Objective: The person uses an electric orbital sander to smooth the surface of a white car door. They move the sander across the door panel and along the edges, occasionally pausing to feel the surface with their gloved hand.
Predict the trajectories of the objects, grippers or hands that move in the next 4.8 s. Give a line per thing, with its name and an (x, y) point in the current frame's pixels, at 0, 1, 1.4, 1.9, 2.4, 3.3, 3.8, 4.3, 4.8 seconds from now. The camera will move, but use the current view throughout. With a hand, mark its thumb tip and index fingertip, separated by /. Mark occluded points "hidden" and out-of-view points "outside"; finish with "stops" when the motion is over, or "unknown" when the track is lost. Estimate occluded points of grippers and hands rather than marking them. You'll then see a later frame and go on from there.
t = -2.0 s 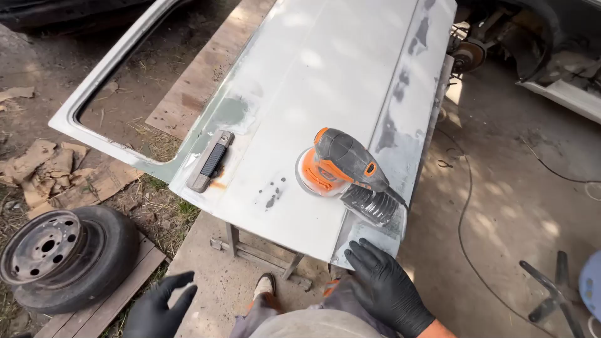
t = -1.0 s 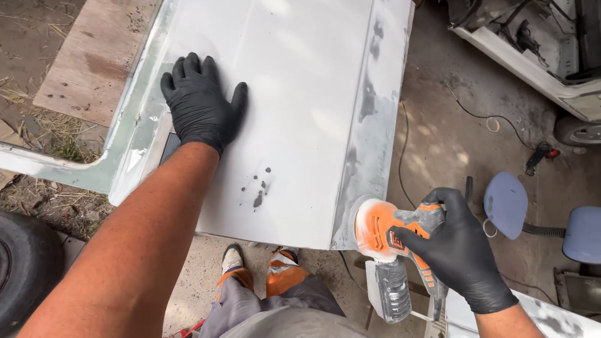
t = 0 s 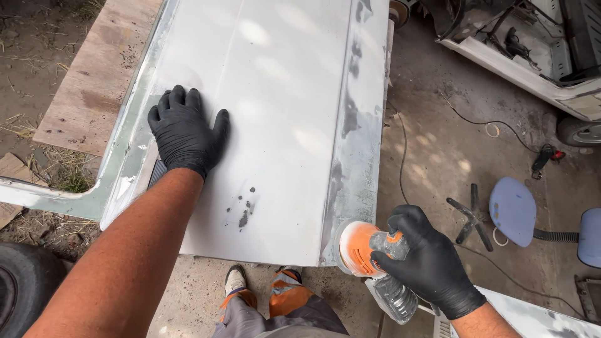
orange and grey orbital sander: (377, 253) (369, 258) (373, 269) (371, 263) (373, 256) (371, 264) (371, 252) (371, 242) (372, 254)
right hand: (379, 259)/(390, 232) (366, 271)/(384, 221) (370, 287)/(386, 234) (367, 280)/(380, 230) (369, 270)/(385, 221) (365, 283)/(384, 231) (366, 263)/(385, 216) (365, 251)/(382, 203) (365, 267)/(385, 220)

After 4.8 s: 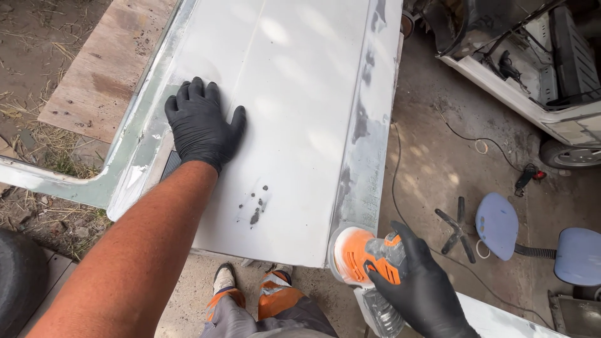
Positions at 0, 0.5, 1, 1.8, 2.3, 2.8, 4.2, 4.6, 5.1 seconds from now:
orange and grey orbital sander: (373, 260) (371, 272) (375, 240) (378, 266) (376, 259) (374, 258) (369, 274) (374, 239) (370, 274)
right hand: (373, 272)/(393, 227) (368, 289)/(393, 240) (375, 247)/(395, 204) (377, 279)/(401, 234) (375, 272)/(395, 227) (374, 271)/(396, 226) (369, 295)/(391, 243) (373, 248)/(394, 205) (372, 294)/(393, 242)

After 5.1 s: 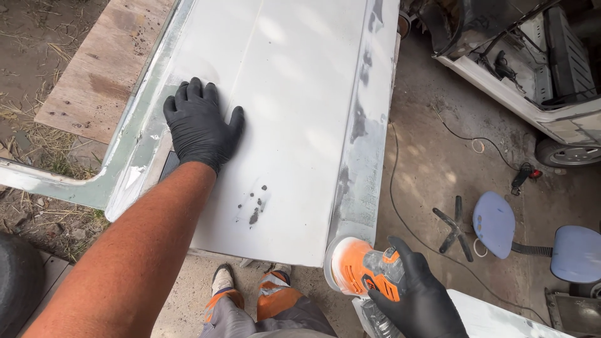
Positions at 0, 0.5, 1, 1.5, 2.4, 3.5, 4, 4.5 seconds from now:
orange and grey orbital sander: (370, 272) (375, 241) (370, 258) (377, 250) (387, 235) (370, 263) (371, 271) (375, 251)
right hand: (372, 292)/(392, 241) (375, 253)/(393, 209) (368, 269)/(389, 234) (375, 258)/(396, 221) (386, 243)/(407, 207) (370, 281)/(390, 232) (372, 292)/(392, 241) (376, 264)/(397, 218)

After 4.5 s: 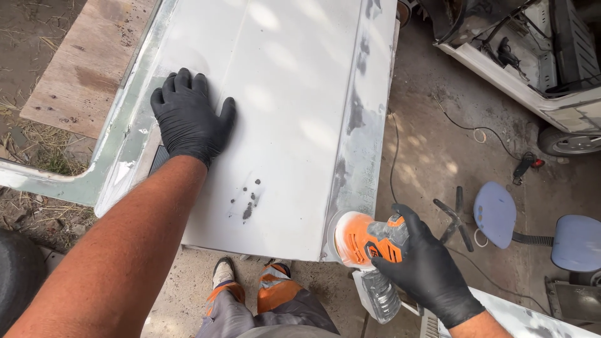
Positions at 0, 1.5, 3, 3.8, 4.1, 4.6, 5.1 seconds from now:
orange and grey orbital sander: (372, 244) (363, 282) (388, 275) (370, 276) (393, 269) (389, 268) (374, 273)
right hand: (373, 258)/(395, 210) (355, 313)/(385, 259) (384, 291)/(417, 251) (367, 298)/(395, 244) (390, 278)/(420, 238) (387, 281)/(418, 236) (375, 296)/(400, 240)

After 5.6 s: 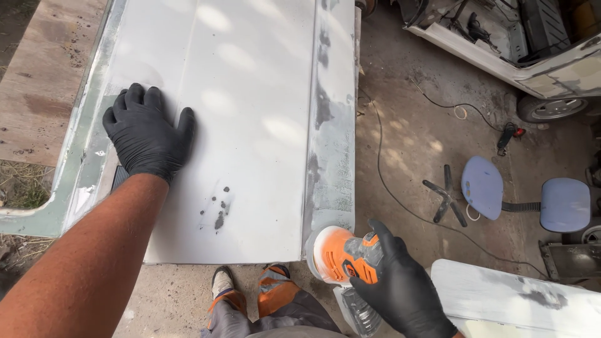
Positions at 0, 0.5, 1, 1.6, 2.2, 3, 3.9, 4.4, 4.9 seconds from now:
orange and grey orbital sander: (350, 260) (372, 250) (382, 247) (375, 244) (378, 251) (385, 219) (382, 203) (382, 150) (378, 201)
right hand: (352, 280)/(373, 223) (373, 262)/(400, 213) (385, 265)/(406, 213) (380, 260)/(391, 208) (379, 265)/(395, 217) (386, 230)/(402, 184) (388, 217)/(399, 172) (385, 153)/(398, 120) (379, 207)/(391, 172)

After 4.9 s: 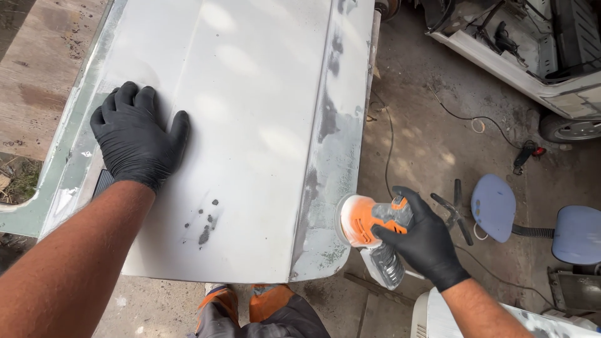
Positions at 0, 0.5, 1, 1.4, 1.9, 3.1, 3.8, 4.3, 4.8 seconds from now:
orange and grey orbital sander: (377, 224) (369, 230) (375, 218) (379, 213) (370, 221) (364, 220) (365, 253) (369, 236) (382, 186)
right hand: (377, 231)/(394, 193) (369, 240)/(390, 216) (374, 221)/(393, 200) (380, 217)/(397, 196) (367, 227)/(388, 203) (361, 226)/(382, 202) (362, 263)/(386, 238) (367, 243)/(390, 219) (371, 190)/(402, 166)

